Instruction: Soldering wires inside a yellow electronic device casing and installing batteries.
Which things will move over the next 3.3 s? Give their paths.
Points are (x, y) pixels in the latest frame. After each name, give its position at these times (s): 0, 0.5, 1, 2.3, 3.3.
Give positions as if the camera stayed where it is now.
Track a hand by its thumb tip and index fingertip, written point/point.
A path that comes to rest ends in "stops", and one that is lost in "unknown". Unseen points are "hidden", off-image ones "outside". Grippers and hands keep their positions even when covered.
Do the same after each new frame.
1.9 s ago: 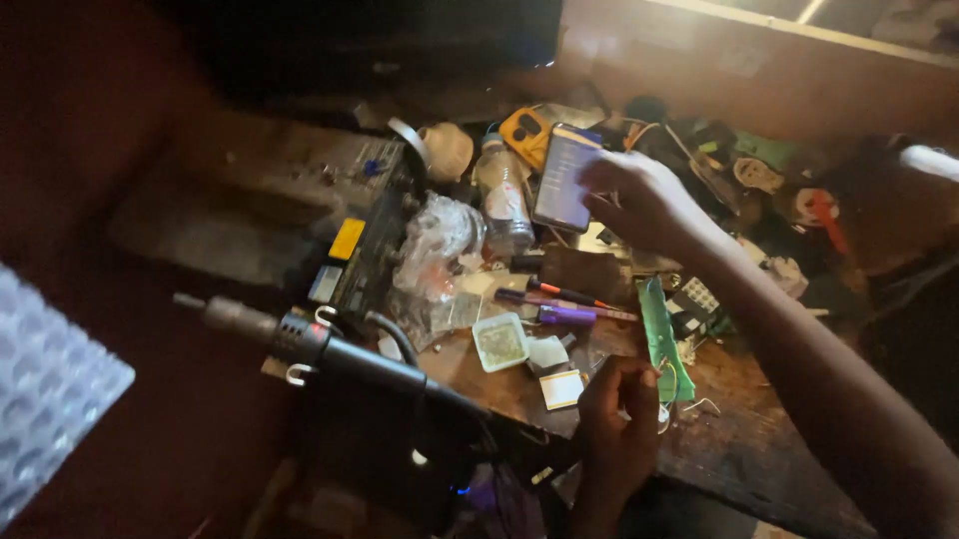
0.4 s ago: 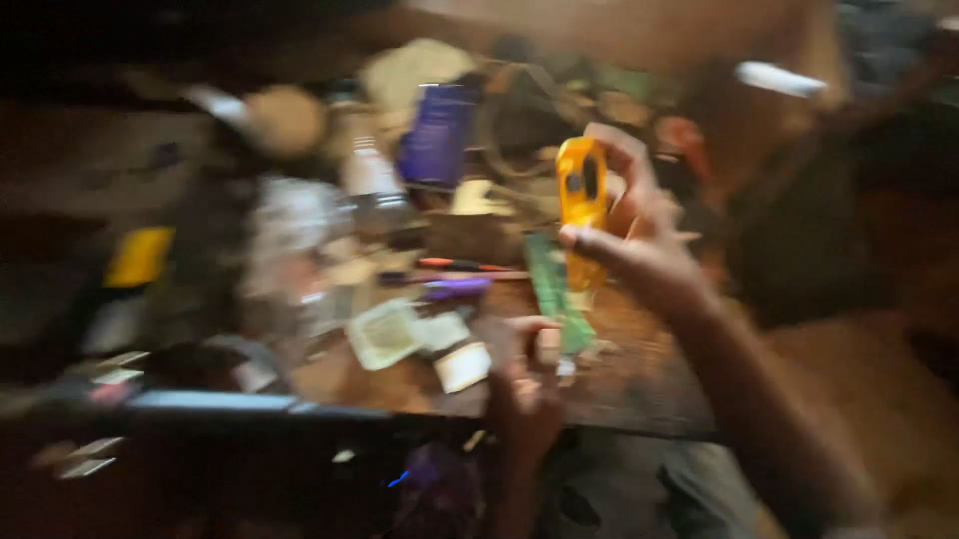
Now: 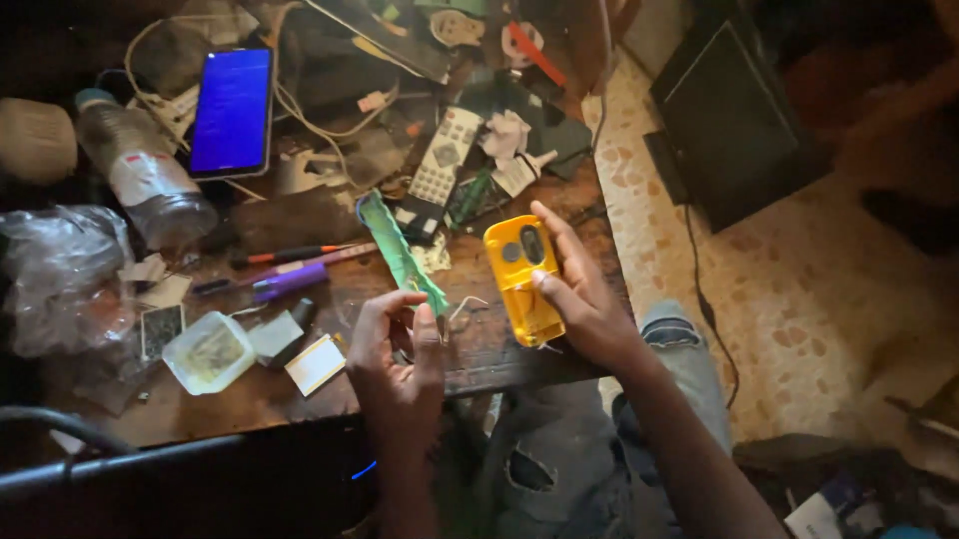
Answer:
yellow plastic device casing: (524, 279) (553, 315) (542, 318) stops
left hand: (423, 310)/(427, 303) (526, 321)/(519, 306) (534, 327)/(529, 315) (537, 324)/(536, 322) (532, 328)/(528, 326)
right hand: (541, 274)/(535, 207) (567, 313)/(564, 240) (582, 298)/(576, 261) (573, 376)/(578, 367) (564, 375)/(572, 369)

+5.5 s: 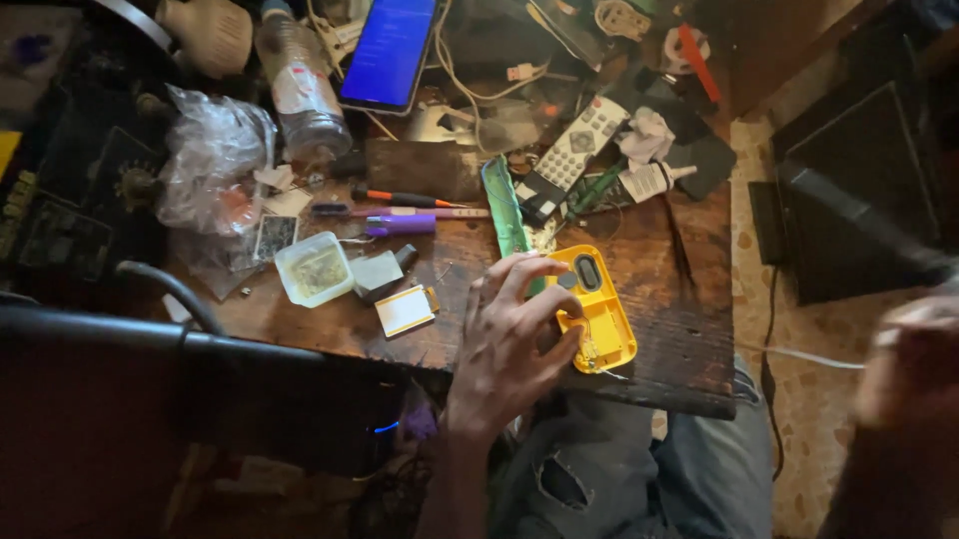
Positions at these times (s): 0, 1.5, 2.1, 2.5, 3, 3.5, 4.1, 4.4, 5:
soldering iron with translucent handle: (907, 247) (777, 386) (785, 355) (784, 354) (782, 354) (778, 353) (777, 351) (772, 350) (794, 347)
left hand: (580, 327)/(571, 319) (587, 328)/(586, 310) stops
right hand: outside (771, 372)/(756, 381) (743, 334)/(747, 336) (752, 335)/(745, 345) (746, 335)/(745, 346) (743, 337)/(741, 346) (732, 335)/(733, 344) (717, 334)/(726, 342) (765, 328)/(760, 343)

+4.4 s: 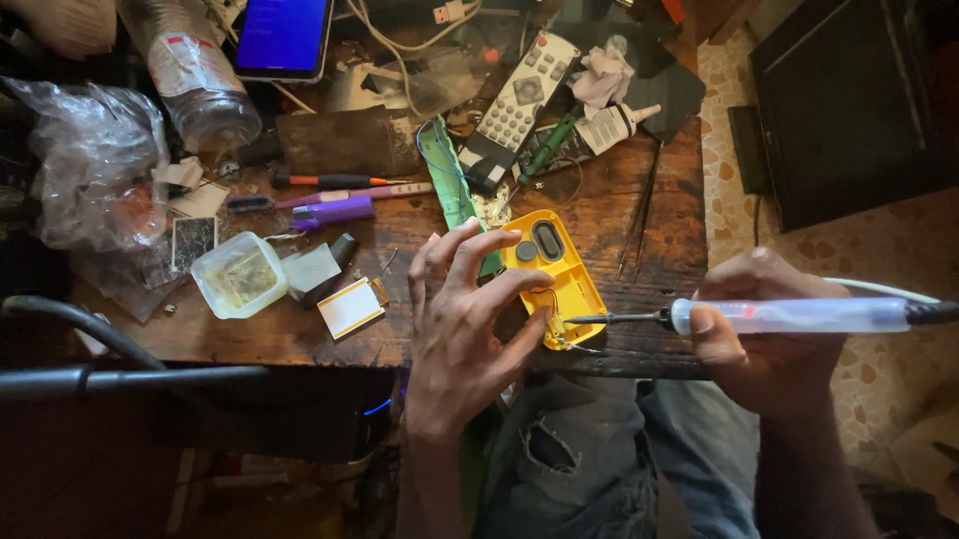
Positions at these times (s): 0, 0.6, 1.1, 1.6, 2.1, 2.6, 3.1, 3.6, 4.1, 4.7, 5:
soldering iron with translucent handle: (752, 316) (777, 308) (766, 353) (788, 340) (784, 342) (783, 343) (800, 344) (621, 336) (609, 334) stops
right hand: (690, 303)/(701, 310) (744, 292)/(740, 303) (790, 347)/(752, 333) (820, 342)/(787, 333) (820, 346)/(785, 334) (822, 346)/(783, 335) (832, 370)/(802, 329) (600, 349)/(602, 350) (588, 348)/(592, 352) stops

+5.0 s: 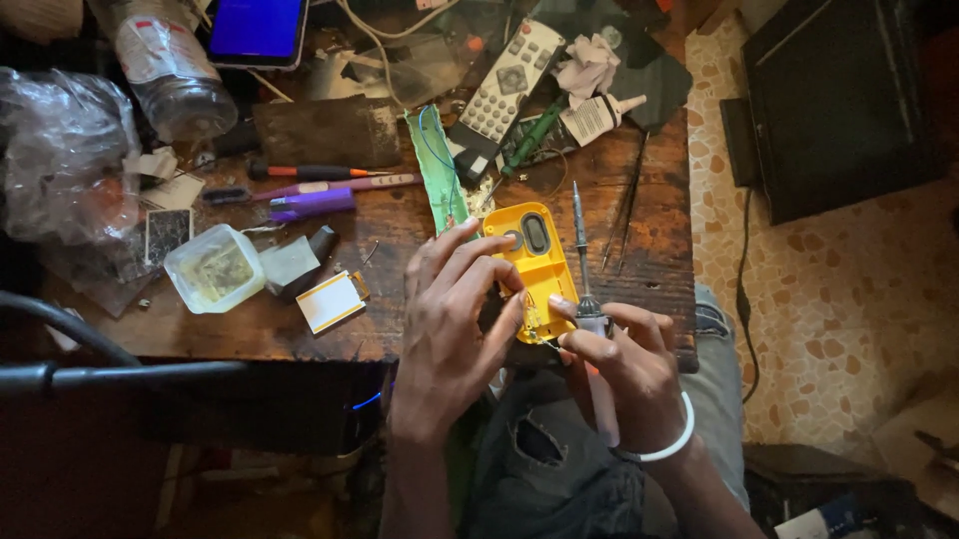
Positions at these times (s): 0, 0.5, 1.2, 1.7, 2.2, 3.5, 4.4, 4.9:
soldering iron with translucent handle: (592, 329) (594, 329) (753, 325) (781, 332) (747, 338) (722, 321) (685, 308) (681, 309)
left hand: (521, 298)/(514, 293) (521, 297)/(517, 293) (527, 346)/(514, 283) (538, 341)/(522, 271) stops
right hand: (569, 350)/(572, 344) (572, 351)/(571, 339) (731, 322)/(765, 308) (754, 328)/(769, 304) (693, 320)/(707, 314) (669, 305)/(684, 305) (617, 308)/(639, 293) (614, 313)/(637, 292)

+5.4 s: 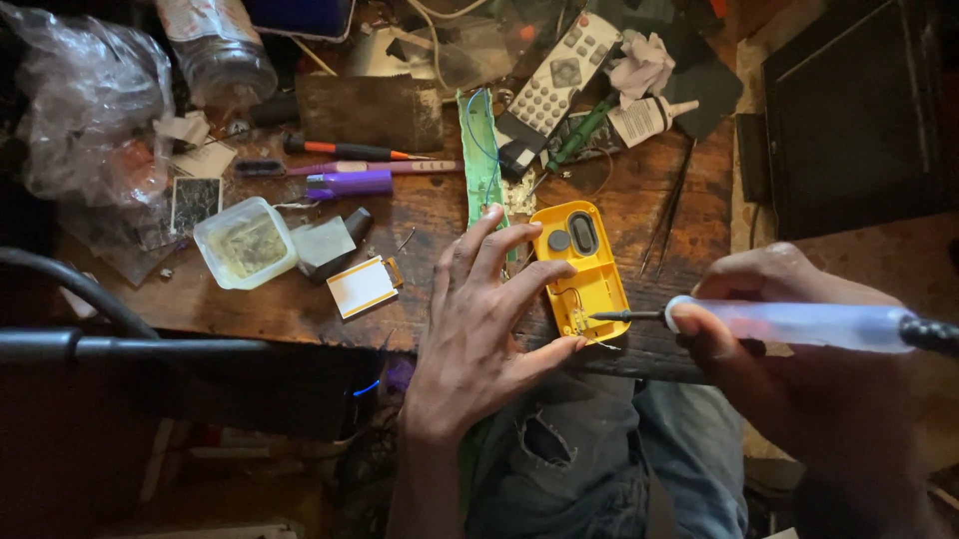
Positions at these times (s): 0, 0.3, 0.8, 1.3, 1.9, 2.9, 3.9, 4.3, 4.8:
soldering iron with translucent handle: (755, 322) (754, 319) (734, 323) (730, 323) (745, 333) (737, 332) (724, 337) (723, 338) (741, 330)
right hand: (677, 309)/(705, 303) (680, 316)/(700, 302) (662, 318)/(685, 304) (657, 317)/(684, 308) (671, 321)/(695, 304) (660, 321)/(684, 308) (646, 334)/(674, 321) (644, 334)/(674, 311) (667, 321)/(690, 300)

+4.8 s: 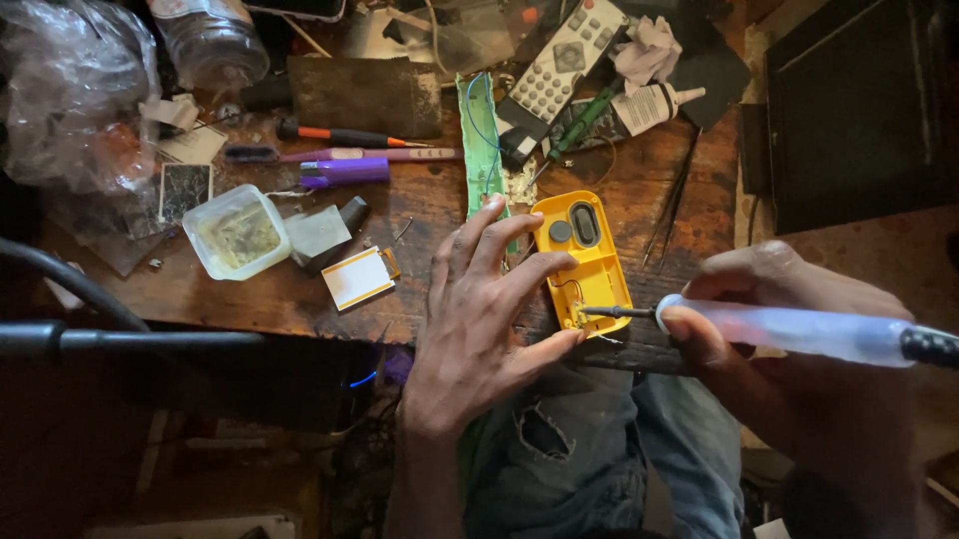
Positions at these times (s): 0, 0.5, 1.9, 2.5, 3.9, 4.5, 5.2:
soldering iron with translucent handle: (748, 325) (742, 322) (742, 322) (825, 323) hidden outside hidden
right hand: (670, 315)/(695, 294) (665, 314)/(690, 296) (663, 309)/(689, 297) (776, 301)/(774, 331) outside outside (687, 328)/(654, 316)

